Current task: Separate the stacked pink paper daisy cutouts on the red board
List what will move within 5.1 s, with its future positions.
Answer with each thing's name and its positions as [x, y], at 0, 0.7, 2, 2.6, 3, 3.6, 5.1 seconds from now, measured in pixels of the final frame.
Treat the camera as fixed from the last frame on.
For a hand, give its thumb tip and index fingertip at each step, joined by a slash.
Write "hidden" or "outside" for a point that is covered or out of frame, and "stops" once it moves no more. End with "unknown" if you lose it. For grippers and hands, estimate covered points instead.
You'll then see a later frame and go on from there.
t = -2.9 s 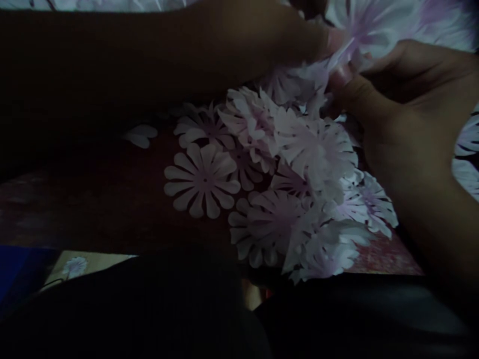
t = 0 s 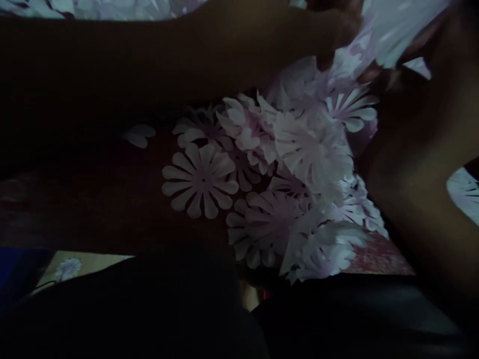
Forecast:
pink paper daisy cutout stack: [374, 35] hidden [325, 68] [337, 68] [337, 70] [334, 52] [343, 72]

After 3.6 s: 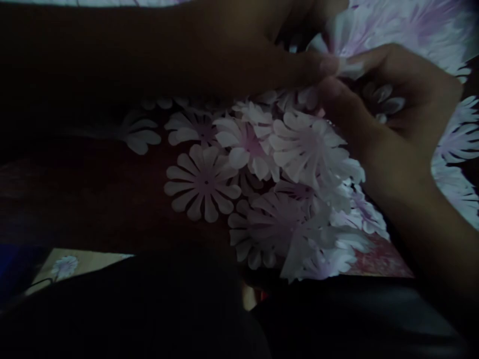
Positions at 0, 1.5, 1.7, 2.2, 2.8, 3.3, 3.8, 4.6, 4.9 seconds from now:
pink paper daisy cutout stack: [338, 55] [347, 75] [349, 65] [349, 61] [333, 73] [332, 77] [336, 68] [345, 62] [343, 64]
left hand: [344, 65]/[331, 52] [357, 66]/[293, 80] [353, 69]/[292, 86] [355, 46]/[311, 71] [330, 75]/[308, 77] [328, 78]/[306, 81] [330, 73]/[311, 74] [336, 76]/[296, 73] [332, 71]/[297, 73]
right hand: [344, 80]/[326, 90] [360, 70]/[328, 99] [354, 74]/[343, 63] [354, 76]/[341, 97] [335, 87]/[333, 119] [334, 87]/[331, 119] [337, 83]/[341, 119] [349, 78]/[342, 93] [364, 68]/[345, 103]

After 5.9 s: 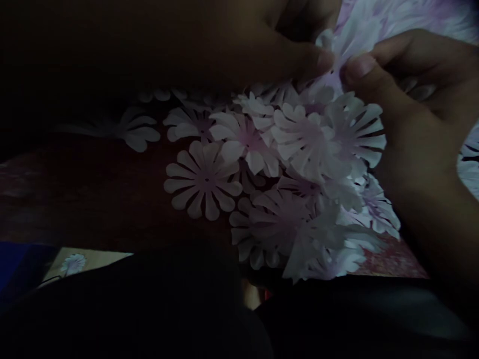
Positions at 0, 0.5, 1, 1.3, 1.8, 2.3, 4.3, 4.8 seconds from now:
pink paper daisy cutout stack: [337, 65] [334, 69] [338, 59] [342, 49] [358, 43] [367, 35] hidden hidden
left hand: [338, 48]/[313, 56] [332, 51]/[309, 64] [356, 37]/[305, 76] [359, 26]/[310, 74] [395, 0]/[302, 73] unknown
right hand: [373, 60]/[346, 87] [365, 62]/[341, 91] [362, 63]/[343, 85] [363, 62]/[343, 84] [402, 34]/[354, 89] [382, 44]/[360, 80] unknown

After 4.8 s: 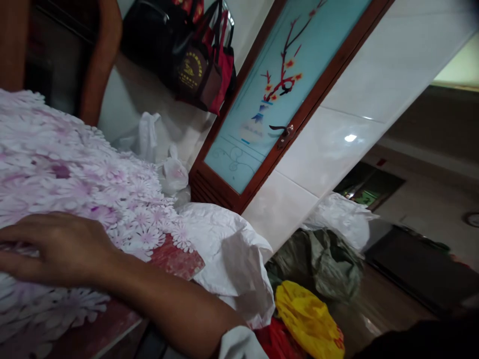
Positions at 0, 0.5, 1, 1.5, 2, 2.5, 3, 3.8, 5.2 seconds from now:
pink paper daisy cutout stack: hidden hidden hidden hidden [61, 195] [45, 202] [36, 208] [18, 210] [15, 221]

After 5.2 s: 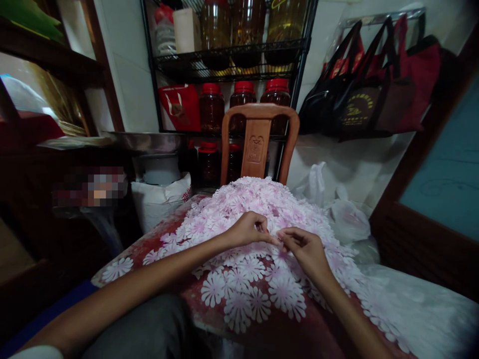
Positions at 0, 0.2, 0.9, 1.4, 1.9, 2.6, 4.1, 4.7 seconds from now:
pink paper daisy cutout stack: [275, 236] [276, 236] [276, 235] [279, 228] [279, 230] [287, 228] hidden hidden
left hand: [280, 243]/[263, 236] [278, 243]/[264, 237] [279, 239]/[272, 238] [279, 226]/[275, 231] [281, 228]/[278, 232] [271, 217]/[267, 223] [275, 253]/[272, 231] [281, 241]/[267, 242]
right hand: [280, 235]/[279, 235] [279, 235]/[281, 234] [280, 237]/[279, 235] [284, 233]/[284, 234] [280, 235]/[281, 230] [297, 228]/[296, 227] [286, 234]/[287, 235] [281, 237]/[284, 241]

